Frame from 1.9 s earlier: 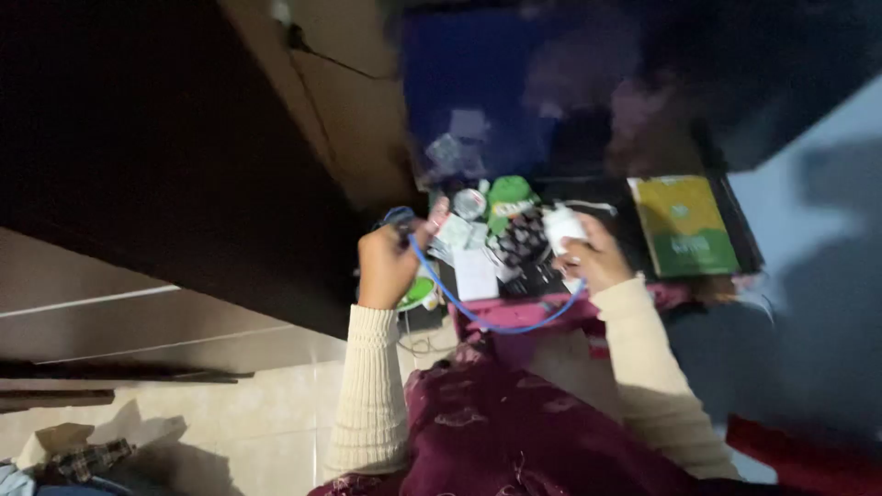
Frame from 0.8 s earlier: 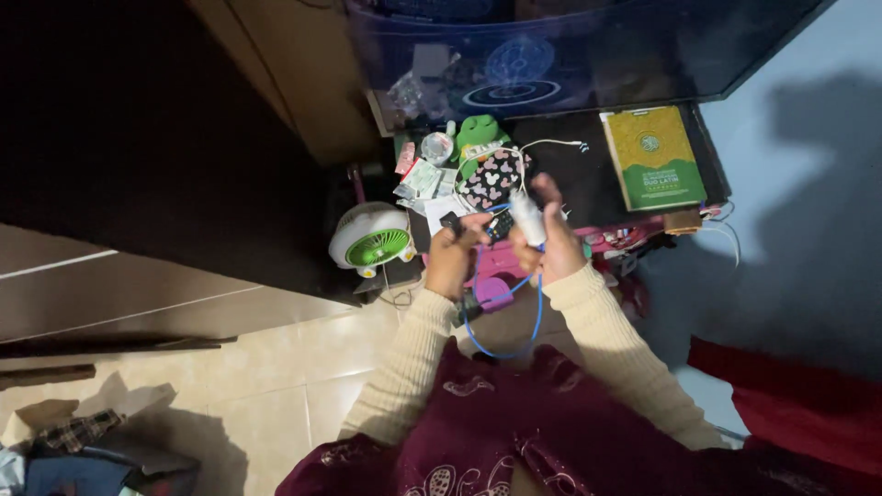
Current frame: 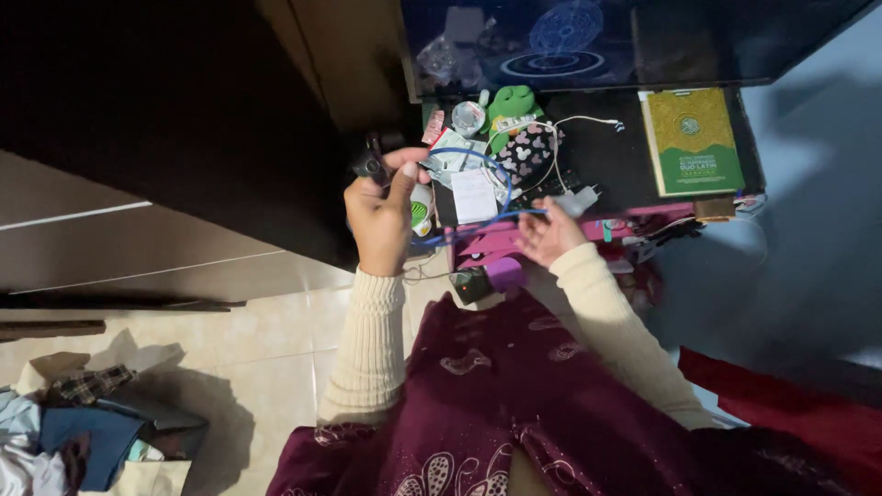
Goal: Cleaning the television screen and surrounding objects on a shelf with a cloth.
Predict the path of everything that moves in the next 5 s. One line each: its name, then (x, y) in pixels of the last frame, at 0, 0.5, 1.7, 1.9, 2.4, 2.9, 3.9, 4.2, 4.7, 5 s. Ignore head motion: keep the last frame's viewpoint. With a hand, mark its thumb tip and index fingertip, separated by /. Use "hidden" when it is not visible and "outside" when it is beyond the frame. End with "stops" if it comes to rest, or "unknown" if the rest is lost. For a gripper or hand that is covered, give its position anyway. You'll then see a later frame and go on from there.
blue charging cable with white plug: (496, 209) (458, 223) (499, 196) (489, 197) (531, 203) (526, 209) (541, 193) (510, 191) (505, 170) (525, 165)
left hand: (414, 166)/(422, 156) (439, 204)/(450, 199) (423, 190)/(431, 184) (388, 193)/(395, 185) (541, 172)/(557, 165) (513, 163)/(522, 156) (482, 194)/(469, 182) (477, 201)/(470, 198) (461, 181)/(454, 190) (478, 170)/(475, 166)
right hand: (551, 199)/(540, 206) (497, 225)/(486, 220) (549, 169)/(538, 170) (586, 177)/(587, 175) (521, 235)/(523, 251) (488, 264)/(470, 237) (547, 228)/(543, 235) (531, 208)/(532, 214) (523, 186)/(528, 189) (537, 187)/(539, 190)

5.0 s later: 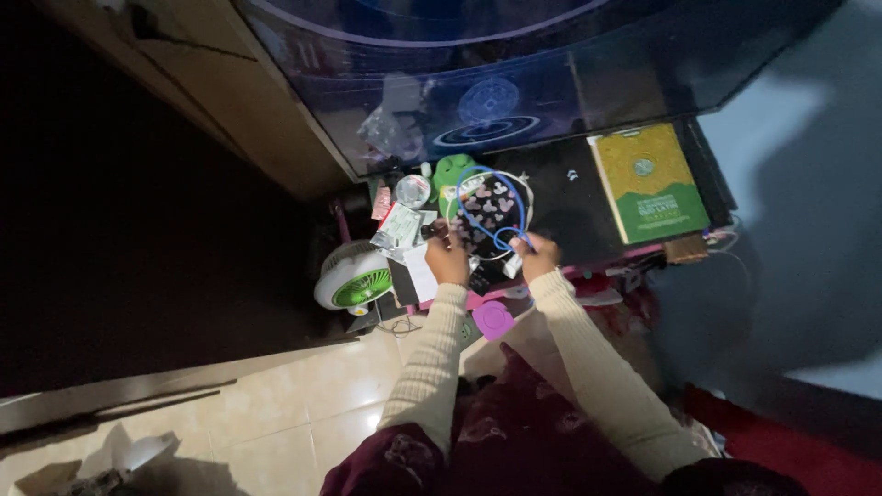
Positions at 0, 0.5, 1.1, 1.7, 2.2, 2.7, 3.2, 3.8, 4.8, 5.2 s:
blue charging cable with white plug: (496, 220) (584, 261) outside outside outside hidden hidden hidden hidden hidden
white charger with white cable: (524, 207) (648, 249) outside outside hidden hidden hidden hidden hidden hidden
left hand: (450, 231)/(446, 227) (500, 236)/(530, 233) (712, 488)/(714, 489) outside unknown
right hand: (511, 241)/(514, 243) (589, 302)/(583, 304) outside outside outside unknown

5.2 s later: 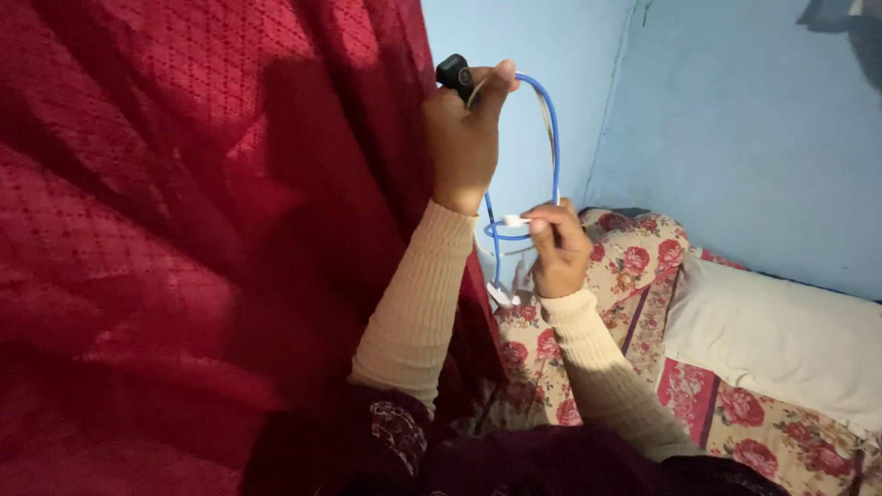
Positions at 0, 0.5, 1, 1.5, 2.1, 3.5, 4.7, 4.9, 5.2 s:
blue charging cable with white plug: (517, 231) (542, 209) (527, 216) (523, 242) (491, 251) (524, 243) (418, 208) (437, 222) (448, 228)
white charger with white cable: (531, 220) (528, 195) (533, 190) (504, 251) (535, 221) (484, 176) (384, 167) (385, 175) (389, 195)
red curtain: (214, 234) (214, 234) (214, 234) (214, 234) (214, 234) (214, 234) (23, 367) (35, 352) (30, 365)
left hand: (509, 66)/(510, 85) (486, 82)/(488, 97) (536, 100)/(533, 115) (548, 142)/(549, 149) (480, 132)/(477, 148) (445, 98)/(377, 41) (316, 81)/(308, 48) (291, 93)/(270, 61) (249, 192)/(226, 139)
right hand: (531, 222)/(529, 219) (657, 242)/(650, 249) (545, 207)/(558, 210) (533, 188)/(542, 167) (588, 211)/(576, 208) (543, 171)/(535, 191) (402, 121)/(415, 150) (425, 143)/(432, 169) (436, 153)/(440, 162)

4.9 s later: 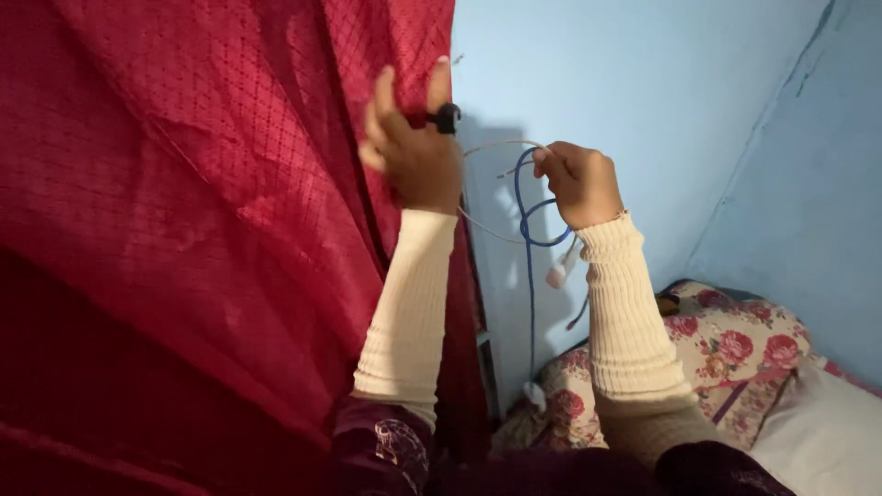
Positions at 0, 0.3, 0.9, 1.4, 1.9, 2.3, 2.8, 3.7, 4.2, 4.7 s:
blue charging cable with white plug: (532, 223) (541, 229) (484, 170) (407, 59) (351, 23) (379, 44) (397, 49) hidden hidden hidden
white charger with white cable: (496, 172) (496, 188) (438, 163) (365, 50) (323, 23) (407, 71) (415, 100) hidden hidden hidden
red curtain: (220, 234) (217, 244) (127, 283) (70, 251) (11, 230) (49, 218) (63, 202) (196, 214) (257, 359) (257, 359)
left hand: (441, 88)/(436, 58) (392, 154)/(393, 107) (293, 70)/outside outside outside outside outside (458, 80)/(458, 28) (368, 276)/(355, 233) outside
right hand: (540, 150)/(539, 176) (548, 159)/(548, 169) (484, 86)/(474, 104) outside outside outside outside outside (370, 210)/(374, 184) outside

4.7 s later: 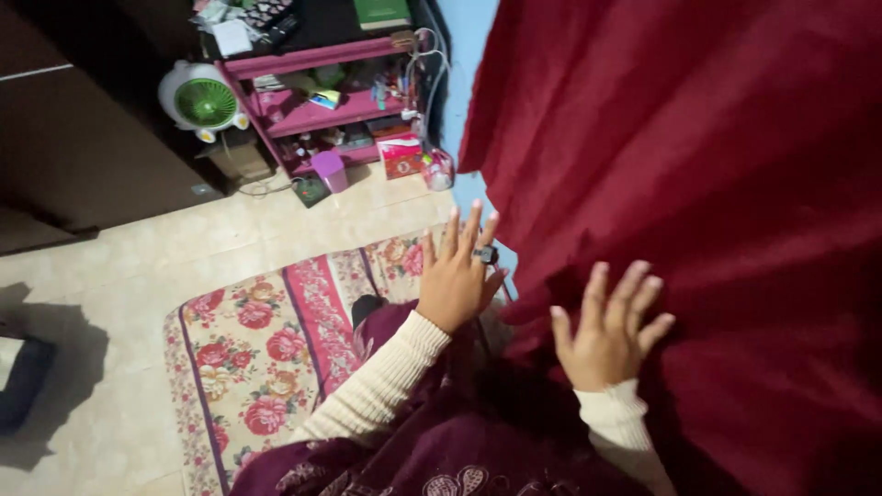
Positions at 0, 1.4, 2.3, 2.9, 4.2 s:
left hand: (507, 274)/(497, 214) (216, 113)/(197, 97) (228, 77)/(192, 58) (178, 80)/(148, 55) (241, 67)/(234, 52)
right hand: (557, 309)/(606, 264) (247, 116)/(250, 69) (250, 53)/(248, 20) (189, 60)/(196, 31) (250, 49)/(254, 32)

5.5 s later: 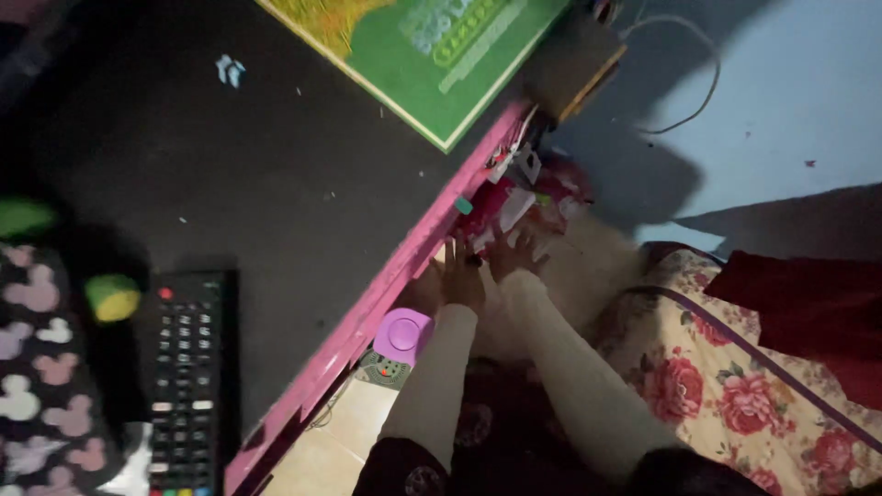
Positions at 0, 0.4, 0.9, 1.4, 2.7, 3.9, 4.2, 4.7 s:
phone in Mickey-patterned case: (41, 372) (41, 372) (41, 372) (41, 372) (33, 363) (7, 356) (42, 345) (101, 322)
black remote control: (187, 386) (187, 386) (187, 386) (131, 225) (80, 323) outside (14, 304) (76, 296)
white wiping tissue: (515, 209) (486, 219) (369, 306) (284, 221) (181, 113) (157, 152) (193, 161) (256, 247)
left hand: (473, 265)/(469, 238) (471, 278)/(461, 240) (399, 334)/(391, 310) (195, 271)/(152, 205) (100, 363)/(16, 327) (1, 346)/outside (44, 349)/outside (146, 334)/(6, 319)
right hand: (486, 248)/(496, 219) (486, 234)/(496, 213) (382, 460)/(341, 353) (270, 269)/(254, 204) (142, 184)/(119, 66) (119, 193)/(142, 179) (202, 245)/(144, 172) (277, 316)/(225, 283)

